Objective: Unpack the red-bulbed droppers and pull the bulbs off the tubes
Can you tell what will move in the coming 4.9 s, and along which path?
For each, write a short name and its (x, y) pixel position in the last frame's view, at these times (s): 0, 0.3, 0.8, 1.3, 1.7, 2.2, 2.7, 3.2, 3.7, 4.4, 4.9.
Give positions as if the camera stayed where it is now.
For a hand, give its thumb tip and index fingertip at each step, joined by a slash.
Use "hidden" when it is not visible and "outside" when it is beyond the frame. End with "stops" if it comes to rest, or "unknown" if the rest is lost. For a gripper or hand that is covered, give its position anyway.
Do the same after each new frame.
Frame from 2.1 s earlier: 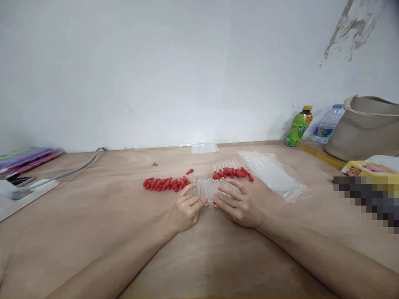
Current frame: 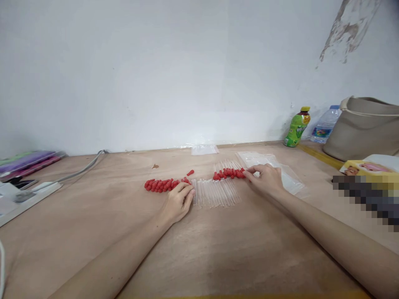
clear dropper tube: hidden hidden (223, 158) (207, 196) (208, 197) (208, 200) (196, 188) (194, 181) hidden hidden hidden
red rubber bulb: hidden (236, 172) (233, 162) (219, 194) (217, 196) (216, 201) (236, 186) (252, 171) (253, 173) hidden hidden
left hand: (193, 192)/(196, 188) (192, 193)/(196, 188) (193, 193)/(198, 185) (204, 199)/(209, 192) (206, 199)/(209, 195) (204, 202)/(208, 199) (191, 192)/(194, 189) (190, 187)/(196, 185) (202, 199)/(201, 185) (206, 208)/(202, 180) (204, 204)/(201, 177)
right hand: (245, 172)/(245, 174) (228, 172)/(232, 174) (234, 164)/(232, 164) (228, 194)/(221, 192) (215, 200)/(211, 190) (217, 201)/(212, 199) (237, 188)/(232, 183) (256, 172)/(255, 172) (254, 174)/(257, 173) (239, 176)/(241, 173) (242, 164)/(242, 167)

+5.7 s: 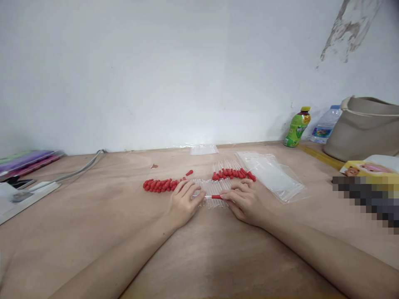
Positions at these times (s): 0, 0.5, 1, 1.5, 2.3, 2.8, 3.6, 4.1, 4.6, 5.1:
clear dropper tube: (205, 197) (210, 201) (209, 203) (210, 203) (196, 179) (196, 190) hidden hidden hidden hidden
red rubber bulb: (217, 197) (218, 201) (217, 203) (219, 203) (258, 167) (251, 176) hidden hidden hidden hidden
clear dropper tube: hidden hidden hidden hidden hidden hidden hidden (232, 166) (206, 171) (208, 200)
red rubber bulb: hidden hidden hidden hidden hidden hidden hidden (238, 172) (218, 177) (218, 201)
red-bulbed dropper: hidden hidden hidden hidden hidden hidden hidden (241, 173) (227, 181) (234, 181)
left hand: (203, 196)/(206, 193) (206, 201)/(211, 198) (203, 202)/(209, 203) (204, 203)/(209, 203) (187, 188)/(195, 180) (197, 192)/(200, 191) (204, 204)/(204, 191) (210, 214)/(210, 193) (205, 200)/(207, 181) (202, 201)/(209, 196)
right hand: (229, 197)/(222, 199) (216, 203)/(214, 199) (218, 203)/(215, 201) (220, 204)/(216, 201) (258, 171)/(253, 165) (247, 177)/(248, 176) (237, 174)/(238, 175) (234, 170)/(235, 173) (236, 185)/(230, 181) (221, 209)/(215, 196)

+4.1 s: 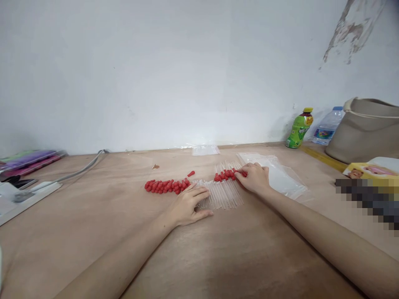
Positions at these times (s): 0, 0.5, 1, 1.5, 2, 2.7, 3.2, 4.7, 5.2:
clear dropper tube: (234, 167) (209, 172) (211, 201) (213, 204) (213, 204) (212, 205) (214, 206) (200, 192) hidden
red rubber bulb: (241, 174) (220, 178) (222, 203) (218, 205) (219, 204) (218, 205) (221, 206) (254, 178) hidden
red-bulbed dropper: (243, 174) (230, 183) (237, 183) (245, 183) stops
left hand: (213, 216)/(213, 194) (208, 202)/(209, 182) (205, 202)/(211, 197) (207, 204)/(211, 201) (208, 206)/(211, 203) (209, 205)/(212, 203) (208, 207)/(213, 205) (210, 204)/(210, 191) (212, 209)/(211, 193)
right hand: (237, 171)/(237, 174) (239, 186)/(233, 182) (224, 211)/(218, 197) (218, 205)/(212, 201) (220, 208)/(216, 202) (218, 206)/(214, 203) (221, 208)/(216, 205) (252, 181)/(253, 182) (250, 181)/(248, 183)

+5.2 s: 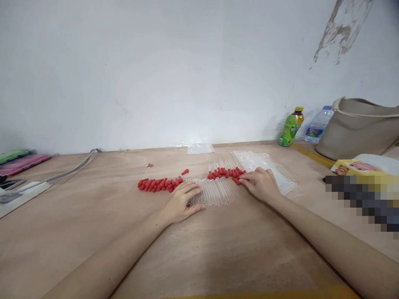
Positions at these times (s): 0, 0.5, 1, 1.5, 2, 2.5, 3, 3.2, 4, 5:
clear dropper tube: hidden hidden (234, 160) (210, 186) (206, 198) (205, 202) (204, 202) (205, 202) (198, 191) (224, 188)
red rubber bulb: hidden hidden (239, 169) (222, 189) (214, 198) (211, 202) (212, 202) (213, 202) (232, 180) (247, 169)
left hand: (204, 207)/(204, 191) (202, 205)/(202, 188) (199, 202)/(201, 189) (196, 195)/(202, 181) (201, 201)/(206, 196) (200, 203)/(206, 201) (199, 204)/(204, 203) (199, 204)/(204, 204) (189, 194)/(192, 191) (225, 193)/(222, 192)
right hand: (242, 179)/(240, 181) (244, 166)/(244, 169) (239, 162)/(240, 167) (224, 190)/(218, 188) (211, 202)/(208, 196) (212, 204)/(208, 201) (213, 204)/(209, 202) (215, 204)/(210, 201) (234, 182)/(230, 178) (248, 168)/(249, 168)

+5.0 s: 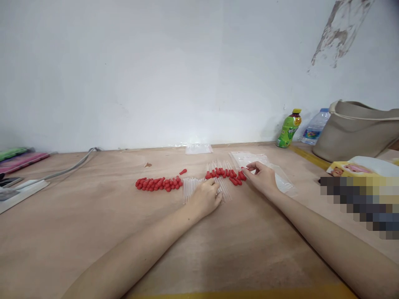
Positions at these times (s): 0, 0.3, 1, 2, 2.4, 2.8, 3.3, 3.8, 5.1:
clear dropper tube: hidden hidden (232, 164) (227, 147) (207, 200) (205, 202) (204, 203) (193, 192) (186, 190)
red rubber bulb: hidden hidden hidden (232, 159) (218, 200) (213, 202) (214, 203) (229, 186) (239, 174)
left hand: (221, 193)/(219, 192) (214, 203)/(211, 189) (196, 205)/(199, 196) (198, 207)/(200, 192) (198, 201)/(205, 194) (200, 202)/(204, 199) (197, 202)/(201, 201) (183, 195)/(187, 193) (197, 205)/(195, 188)
right hand: (244, 169)/(246, 169) (237, 174)/(240, 174) (232, 168)/(237, 169) (229, 156)/(229, 160) (215, 200)/(216, 202) (212, 203)/(213, 202) (215, 203)/(213, 201) (230, 188)/(227, 184) (239, 175)/(241, 176)

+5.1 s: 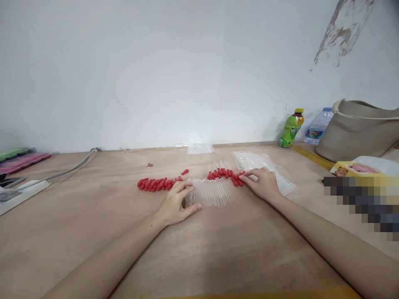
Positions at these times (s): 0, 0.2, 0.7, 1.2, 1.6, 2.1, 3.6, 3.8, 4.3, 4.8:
red-bulbed dropper: hidden hidden hidden (231, 168) (233, 162) (212, 193) (206, 200) stops
left hand: (200, 206)/(198, 188) (200, 210)/(203, 188) (196, 205)/(201, 190) (200, 205)/(202, 186) (194, 190)/(196, 176) (196, 199)/(203, 188) (198, 201)/(204, 197) (197, 200)/(202, 199) (199, 201)/(199, 204) (198, 202)/(199, 202)
right hand: (242, 175)/(243, 176) (245, 173)/(245, 176) (234, 166)/(236, 170) (232, 169)/(234, 172) (232, 160)/(233, 166) (218, 197)/(215, 195) (209, 201)/(210, 200) (207, 200)/(211, 201) (210, 199)/(212, 199) (220, 198)/(216, 199)

